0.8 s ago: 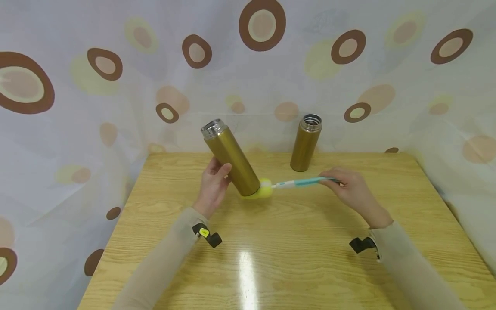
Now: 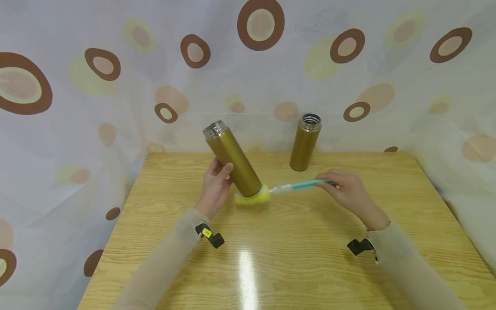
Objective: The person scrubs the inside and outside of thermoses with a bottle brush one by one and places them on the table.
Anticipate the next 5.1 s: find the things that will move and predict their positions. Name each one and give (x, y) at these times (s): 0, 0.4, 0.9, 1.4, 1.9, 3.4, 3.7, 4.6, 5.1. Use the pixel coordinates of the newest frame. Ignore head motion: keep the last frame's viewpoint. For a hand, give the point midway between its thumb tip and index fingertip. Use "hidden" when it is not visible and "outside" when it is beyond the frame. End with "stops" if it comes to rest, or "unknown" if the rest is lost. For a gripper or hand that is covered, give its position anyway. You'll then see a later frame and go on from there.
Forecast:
gold thermos: (233, 159) (226, 155) (205, 154) (184, 151) (176, 151) stops
yellow sponge bottle brush with teal handle: (285, 188) (294, 179) (307, 176) (316, 171) (324, 175) (331, 183) (334, 181) (354, 179) (362, 177)
left hand: (237, 156) (231, 153) (211, 153) (192, 149) (182, 148) (179, 159) (188, 166) (240, 169) (262, 163)
right hand: (319, 183) (327, 178) (345, 173) (357, 169) (363, 167) (368, 167) (371, 166) (391, 160) (400, 158)

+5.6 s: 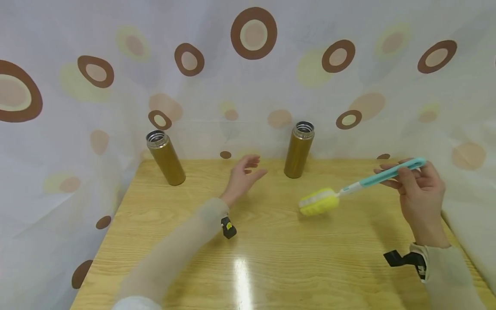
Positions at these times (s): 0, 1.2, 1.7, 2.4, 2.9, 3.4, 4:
bronze-gold thermos: (298, 150) (298, 150) (299, 151) (299, 151) (294, 152) (284, 158) hidden
yellow sponge bottle brush with teal handle: (359, 184) (357, 190) (359, 195) (361, 198) (358, 198) (354, 196) hidden
left hand: (269, 163) (296, 147) (302, 145) (304, 144) (300, 146) (291, 151) unknown
right hand: (397, 166) (394, 171) (396, 173) (396, 174) (393, 175) (389, 174) unknown

